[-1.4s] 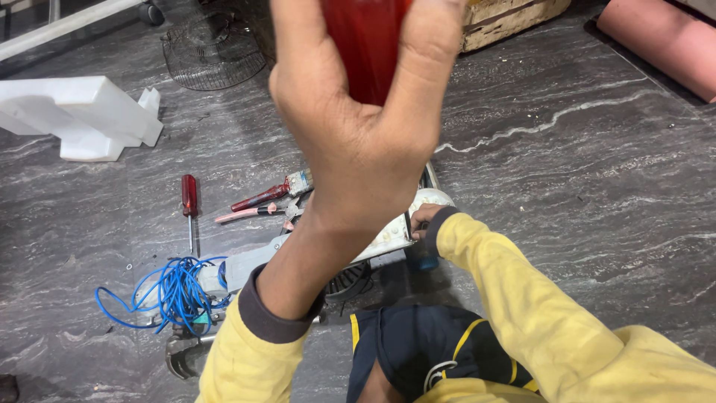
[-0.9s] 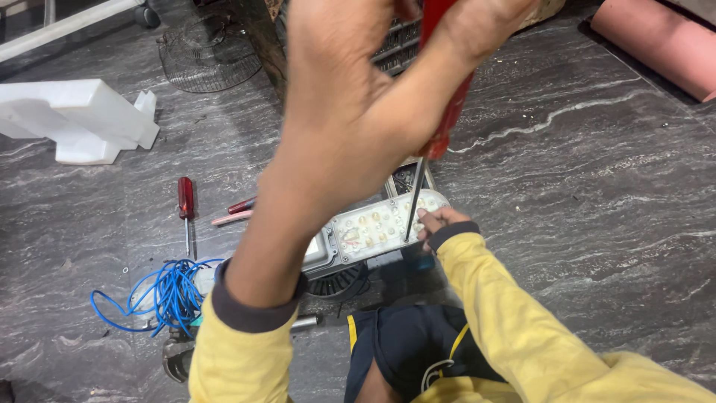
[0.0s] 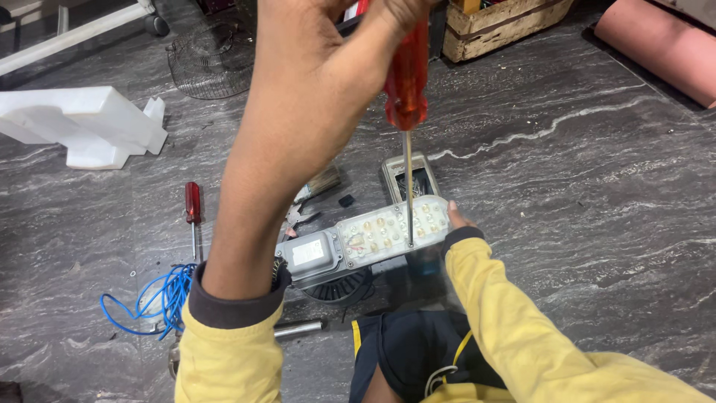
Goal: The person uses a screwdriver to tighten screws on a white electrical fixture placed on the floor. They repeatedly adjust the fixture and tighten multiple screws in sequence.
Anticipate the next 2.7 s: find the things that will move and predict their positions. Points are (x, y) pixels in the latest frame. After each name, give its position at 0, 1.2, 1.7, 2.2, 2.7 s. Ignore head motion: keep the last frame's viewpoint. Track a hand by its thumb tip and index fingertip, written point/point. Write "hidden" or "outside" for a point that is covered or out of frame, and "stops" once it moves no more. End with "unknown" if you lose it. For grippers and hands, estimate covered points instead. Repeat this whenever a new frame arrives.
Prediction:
large red-handled screwdriver: (406, 103) (388, 121) (395, 102) (423, 115) (439, 118)
left hand: outside/(399, 28) outside/(382, 40) outside/(375, 31) outside/(380, 42) outside/(433, 21)
right hand: (451, 186)/(439, 198) (464, 185)/(427, 192) (430, 190)/(422, 182) (413, 236)/(415, 193) (409, 240)/(411, 197)

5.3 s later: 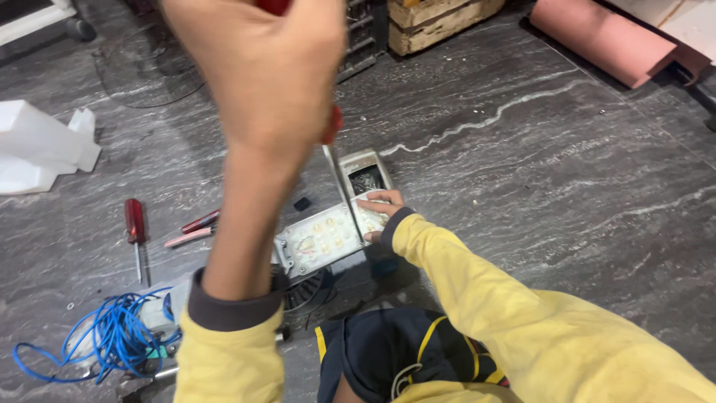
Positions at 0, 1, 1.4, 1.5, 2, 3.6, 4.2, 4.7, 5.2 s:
large red-handled screwdriver: hidden (459, 177) (459, 193) (460, 189) (444, 200) (492, 166) (496, 182) (509, 152) (322, 94)
right hand: (364, 240)/(353, 200) (507, 215)/(479, 203) (602, 244)/(576, 236) (615, 249)/(589, 244) (609, 261)/(580, 259) (555, 177)/(566, 149) (548, 262)/(546, 260) (557, 211)/(558, 209) (446, 153)/(450, 151)

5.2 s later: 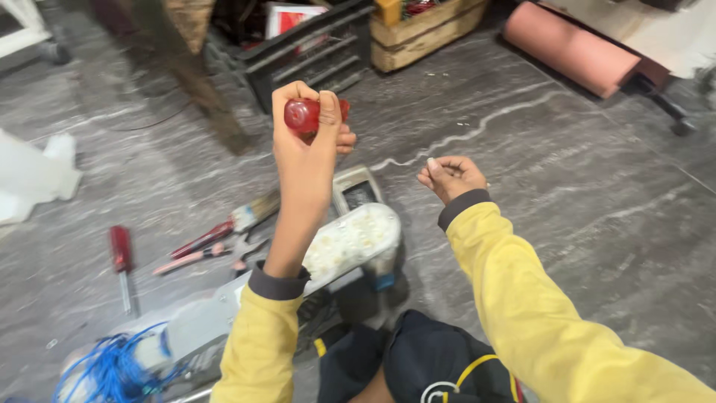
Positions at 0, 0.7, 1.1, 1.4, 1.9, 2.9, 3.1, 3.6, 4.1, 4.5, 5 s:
large red-handled screwdriver: (313, 114) (164, 156) (125, 161) (99, 176) (101, 181) (73, 201) (64, 205) (69, 208) (69, 208) (63, 216) (55, 224)
left hand: (330, 93)/(319, 97) (166, 109)/(166, 128) (56, 101)/(75, 126) (6, 95)/(23, 132) outside/(23, 137) outside outside outside outside outside outside
right hand: (433, 165)/(437, 163) (323, 216)/(329, 208) (316, 234)/(319, 224) (315, 240)/(317, 231) (313, 243)/(318, 232) (309, 244)/(315, 234) stops

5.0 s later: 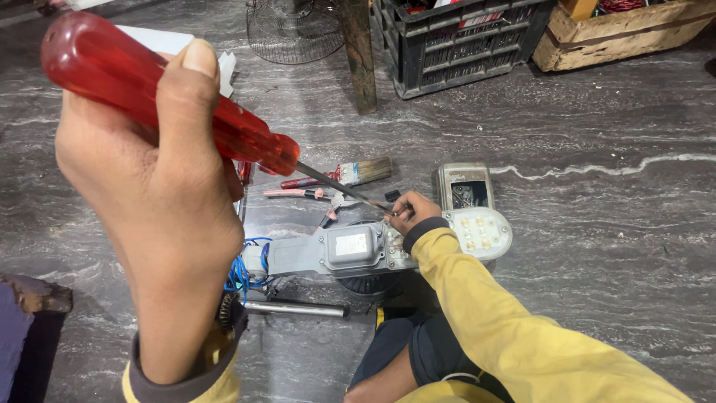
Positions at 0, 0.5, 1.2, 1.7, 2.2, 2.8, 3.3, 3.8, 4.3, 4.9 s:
large red-handled screwdriver: (241, 134) (287, 144) (304, 137) (329, 133) (344, 87) (374, 144) (417, 66) (359, 83) (360, 77) (406, 62)
left hand: (192, 52)/(200, 80) (263, 90)/(252, 102) (281, 85)/(263, 82) (328, 57)/(307, 58) (350, 18)/(337, 16) outside outside outside outside outside
right hand: (387, 218)/(398, 212) (385, 225)/(393, 217) (398, 224)/(392, 217) (401, 223)/(398, 213) (392, 225)/(378, 215) (392, 220)/(405, 219) (397, 219)/(408, 218) (395, 217)/(402, 216) stops

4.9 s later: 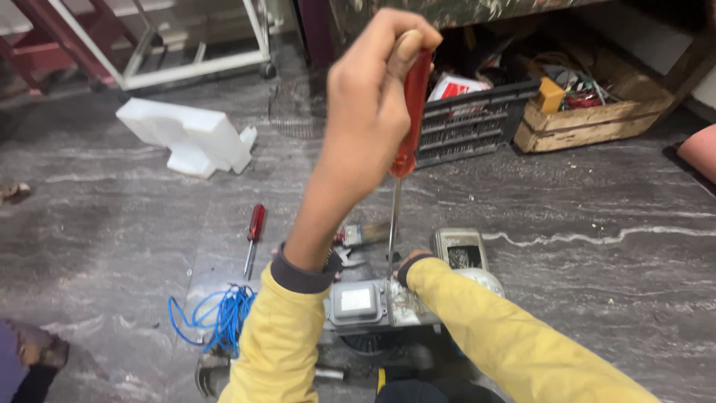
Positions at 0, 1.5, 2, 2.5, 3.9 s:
large red-handled screwdriver: (407, 146) (377, 154) (384, 160) (381, 157) (402, 174)
left hand: (417, 42)/(423, 40) (382, 82)/(376, 76) (406, 112)/(398, 69) (375, 66)/(380, 50) (410, 53)/(425, 85)

